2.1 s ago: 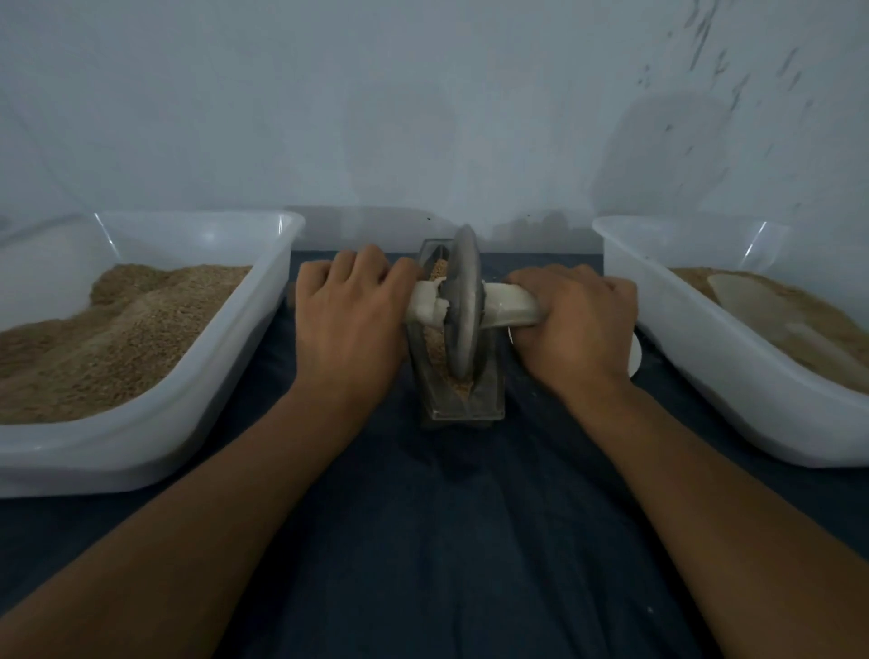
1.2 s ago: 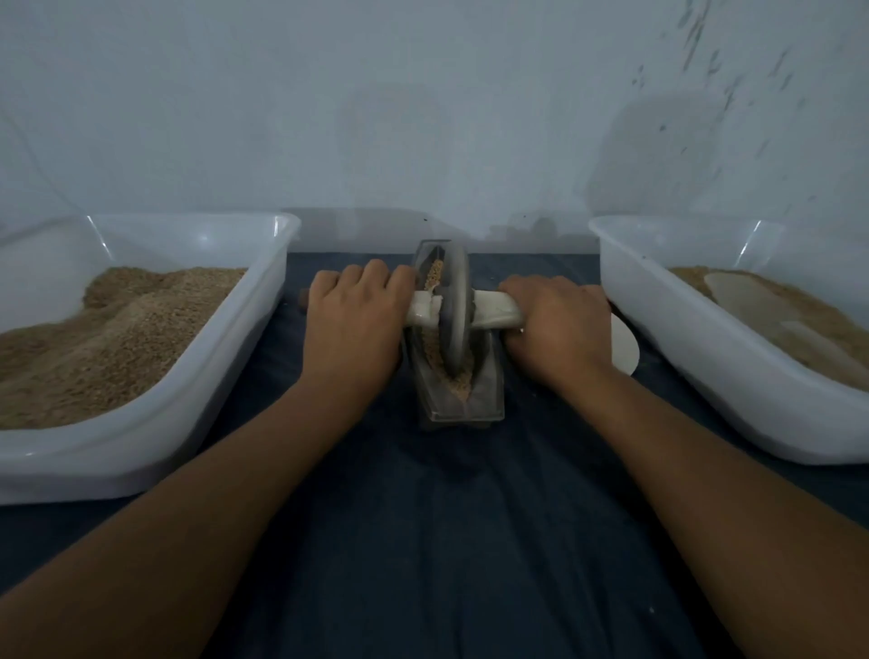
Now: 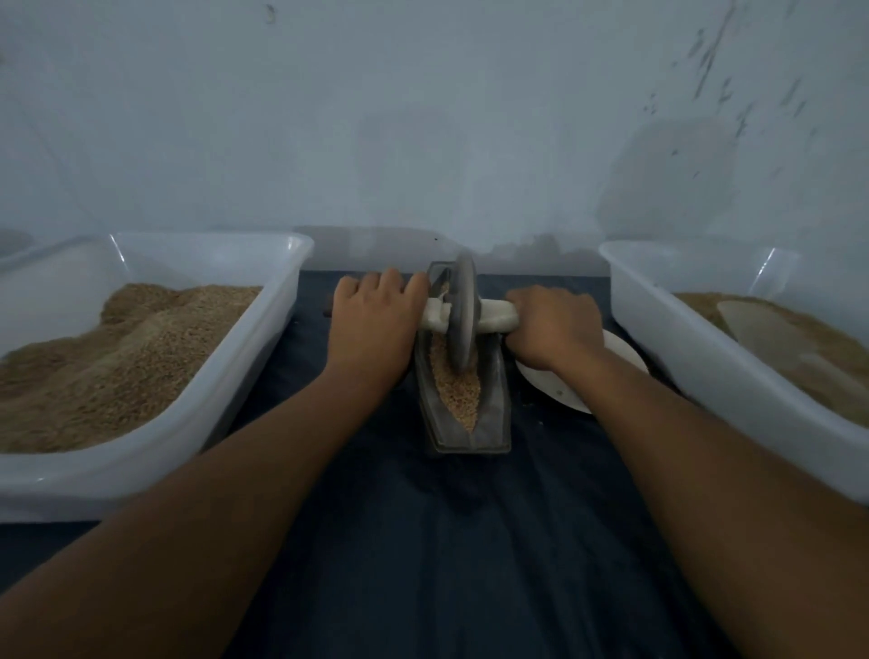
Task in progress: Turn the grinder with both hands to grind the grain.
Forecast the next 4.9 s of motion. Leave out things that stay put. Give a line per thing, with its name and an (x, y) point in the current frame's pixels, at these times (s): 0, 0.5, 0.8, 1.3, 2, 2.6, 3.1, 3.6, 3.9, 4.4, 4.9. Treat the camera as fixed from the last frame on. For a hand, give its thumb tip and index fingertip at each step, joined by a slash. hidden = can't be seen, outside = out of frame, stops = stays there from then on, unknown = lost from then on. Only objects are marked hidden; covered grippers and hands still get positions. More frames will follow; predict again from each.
metal grinding wheel with white-wrapped handle: (463, 314) (464, 332) (463, 331) (460, 311) (459, 298) (464, 323) (462, 331) (459, 312) (460, 301) (462, 296) (463, 322)
left hand: (405, 318)/(412, 291) (398, 348)/(409, 311) (398, 337)/(406, 312) (403, 315)/(404, 294) (403, 294)/(408, 277) (397, 316)/(405, 302) (395, 330)/(403, 309) (400, 314)/(403, 294) (401, 296)/(405, 281) (403, 286)/(409, 277) (396, 312)/(402, 307)
right hand: (511, 334)/(519, 330) (516, 358)/(521, 334) (511, 349)/(521, 335) (504, 328)/(506, 315) (502, 316)/(508, 303) (506, 341)/(510, 324) (509, 351)/(517, 329) (506, 328)/(509, 315) (499, 322)/(496, 305) (500, 320)/(498, 302) (509, 331)/(510, 327)

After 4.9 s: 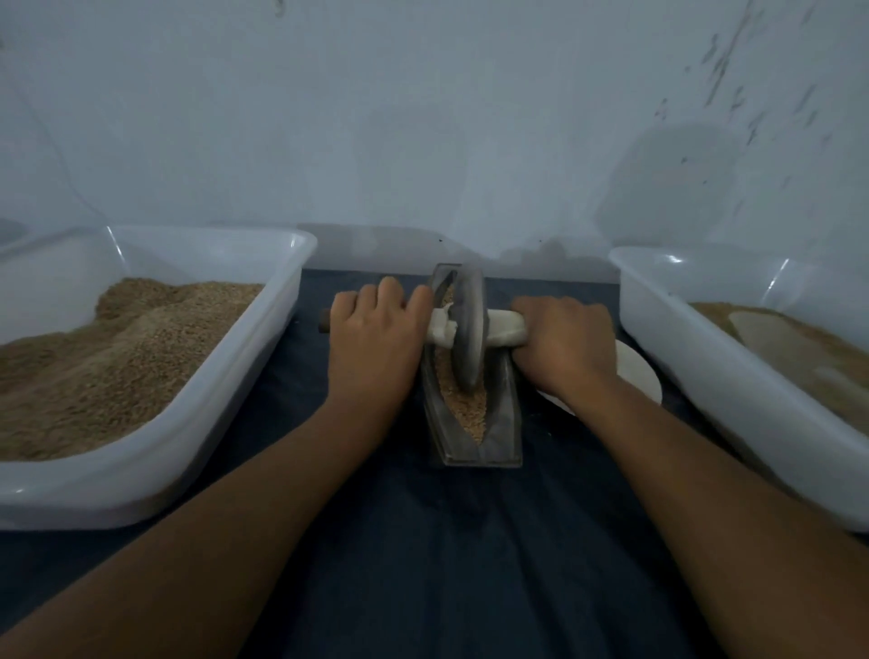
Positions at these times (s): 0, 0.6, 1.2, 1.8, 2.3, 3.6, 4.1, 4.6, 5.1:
metal grinding wheel with white-wrapped handle: (470, 327) (469, 347) (469, 344) (464, 314) (462, 301) (470, 333) (467, 304) (461, 314) (467, 345)
left hand: (401, 316)/(407, 311) (397, 349)/(407, 328) (415, 354)/(414, 319) (410, 320)/(424, 274) (412, 304)/(424, 264) (405, 341)/(410, 308) (406, 297)/(416, 268) (405, 314)/(406, 291) (392, 356)/(406, 319)
right hand: (516, 338)/(517, 334) (523, 347)/(531, 346) (520, 355)/(522, 346) (505, 330)/(496, 291) (502, 327)/(489, 300) (517, 348)/(524, 334) (504, 332)/(492, 308) (509, 331)/(509, 322) (535, 371)/(539, 350)

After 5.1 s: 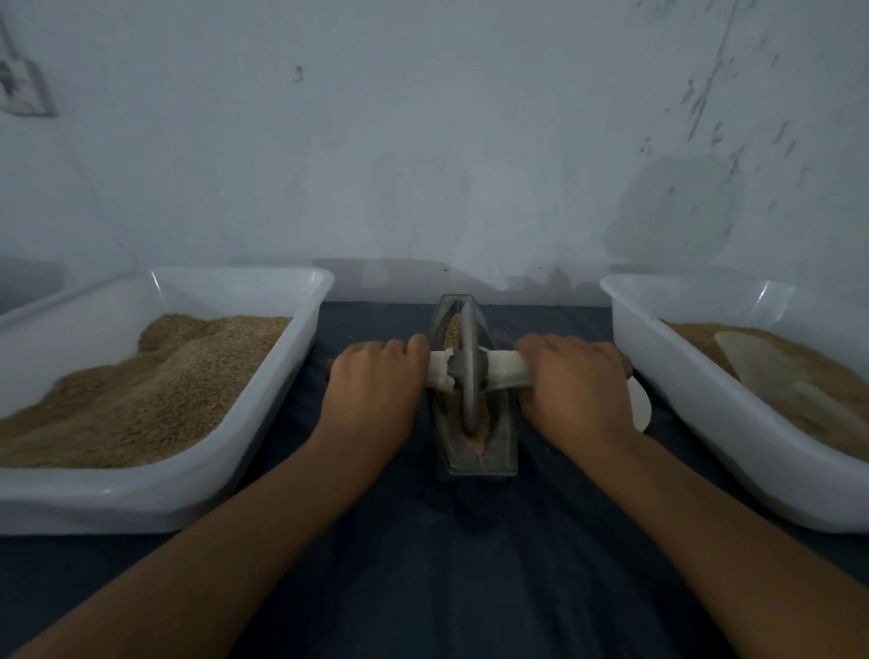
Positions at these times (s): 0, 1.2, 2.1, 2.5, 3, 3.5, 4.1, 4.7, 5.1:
metal grinding wheel with white-wrapped handle: (470, 368) (470, 329) (477, 365) (474, 357) (470, 334) (467, 345) (473, 364) (485, 362) (478, 372)
left hand: (404, 379)/(415, 346) (415, 319)/(422, 303) (414, 372)/(422, 354) (415, 358)/(420, 343) (415, 334)/(426, 306) (414, 351)/(421, 325) (407, 373)/(418, 352) (404, 367)/(413, 332) (406, 378)/(412, 343)
right hand: (532, 391)/(535, 371) (505, 351)/(507, 333) (520, 391)/(529, 366) (514, 373)/(520, 354) (507, 349)/(500, 317) (510, 351)/(510, 331) (518, 372)/(522, 359) (536, 378)/(521, 347) (525, 388)/(515, 358)

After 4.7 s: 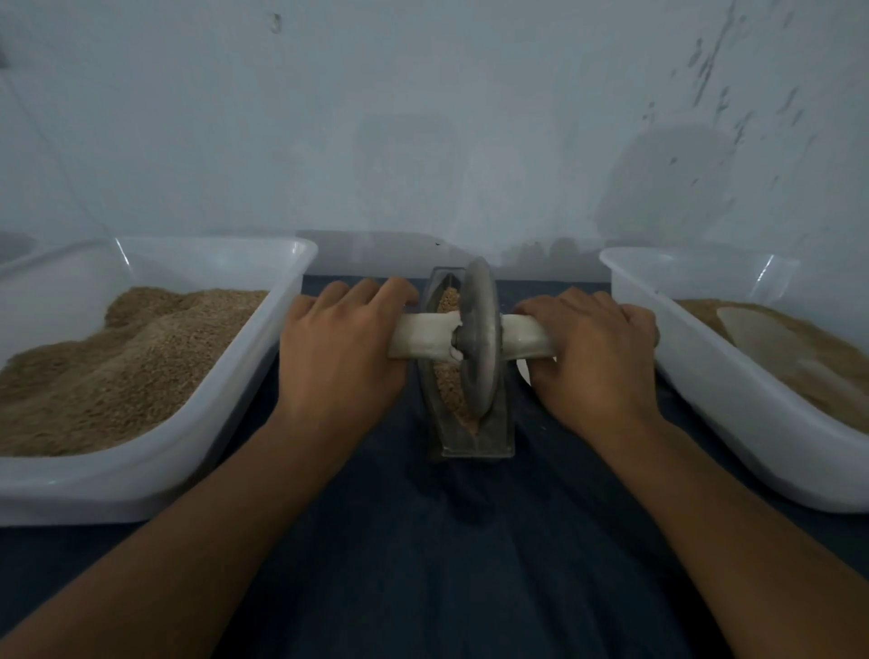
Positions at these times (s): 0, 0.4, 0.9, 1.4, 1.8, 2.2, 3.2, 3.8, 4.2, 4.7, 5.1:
metal grinding wheel with white-wrapped handle: (479, 337) (471, 348) (462, 334) (463, 281) (462, 288) (459, 301) (467, 340) (461, 328) (459, 311) (456, 297) (452, 301)
left hand: (392, 343)/(402, 304) (395, 354)/(401, 316) (383, 344)/(398, 315) (379, 284)/(395, 263) (393, 287)/(399, 273) (398, 305)/(398, 283) (387, 355)/(394, 334) (397, 354)/(401, 310) (397, 327)/(401, 289) (387, 306)/(396, 282) (382, 315)/(387, 297)
right hand: (533, 354)/(518, 321) (521, 364)/(511, 333) (517, 346)/(512, 315) (529, 293)/(530, 276) (535, 287)/(527, 280) (522, 315)/(522, 294) (536, 357)/(542, 346) (506, 351)/(501, 317) (500, 324)/(506, 306) (503, 306)/(495, 292) (501, 308)/(485, 276)

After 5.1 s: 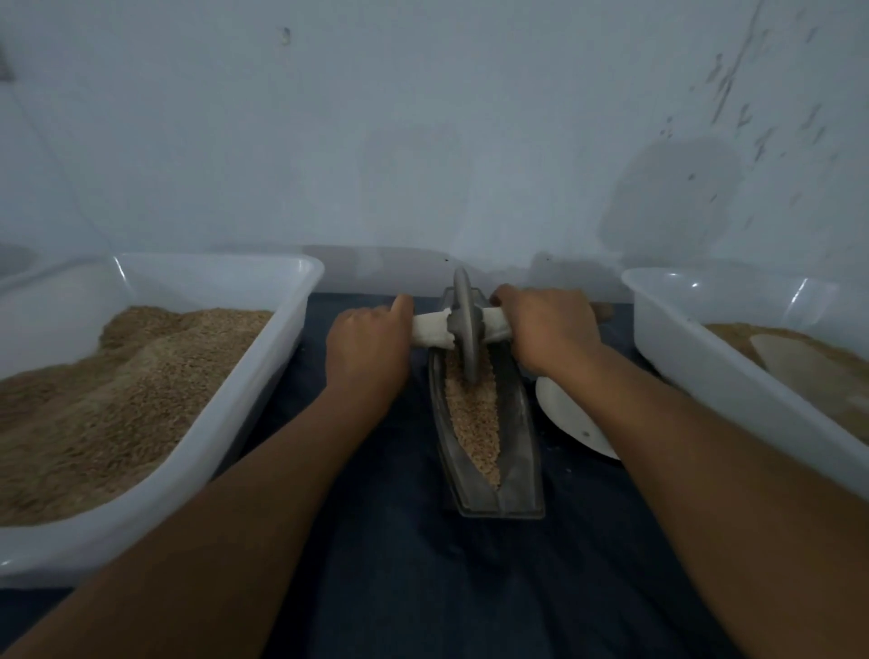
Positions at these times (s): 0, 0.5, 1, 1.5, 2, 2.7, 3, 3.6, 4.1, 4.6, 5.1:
metal grinding wheel with white-wrapped handle: (466, 326) (476, 351) (482, 363) (476, 328) (473, 314) (474, 345) (480, 362) (489, 372) (472, 345) (473, 331) (474, 353)
left hand: (392, 340)/(397, 320) (398, 366)/(403, 347) (392, 378)/(404, 366) (398, 326)/(408, 313) (399, 310)/(410, 288) (392, 346)/(404, 338) (395, 372)/(404, 367) (402, 389)/(412, 374) (402, 364)/(405, 349) (404, 343)/(407, 330) (395, 388)/(403, 366)
right hand: (519, 333)/(502, 299) (531, 350)/(526, 338) (562, 381)/(546, 367) (521, 341)/(518, 312) (512, 331)/(507, 310) (526, 345)/(520, 332) (546, 366)/(534, 349) (536, 390)/(529, 371) (526, 351)/(517, 328) (517, 344)/(512, 316) (528, 352)/(520, 336)

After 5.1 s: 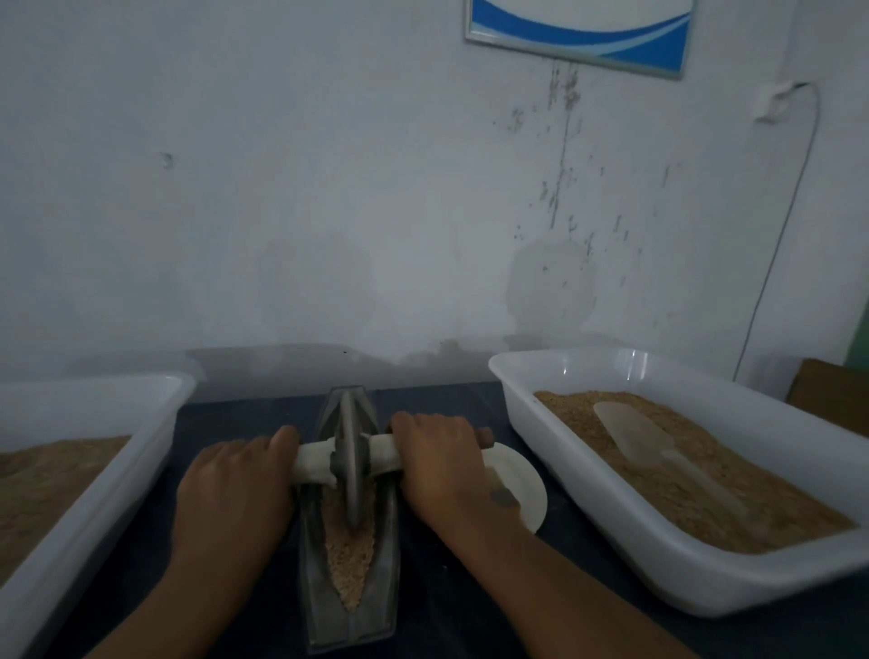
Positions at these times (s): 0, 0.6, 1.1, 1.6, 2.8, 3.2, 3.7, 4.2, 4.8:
metal grinding wheel with white-wrapped handle: (350, 458) (346, 478) (353, 478) (352, 447) (360, 472) (358, 483) (351, 477) (352, 450) (352, 433)
left hand: (267, 510)/(272, 485) (287, 516)/(273, 506) (285, 511)/(278, 487) (291, 487)/(288, 463) (284, 489)/(286, 476) (281, 500)/(280, 478) (286, 498)/(295, 459) (289, 484)/(293, 405) (296, 464)/(303, 395)
right hand: (404, 449)/(395, 434) (384, 472)/(382, 459) (388, 465)/(383, 451) (396, 446)/(389, 426) (412, 475)/(401, 459) (406, 493)/(394, 470) (410, 483)/(395, 446) (404, 461)/(399, 398) (390, 462)/(390, 405)

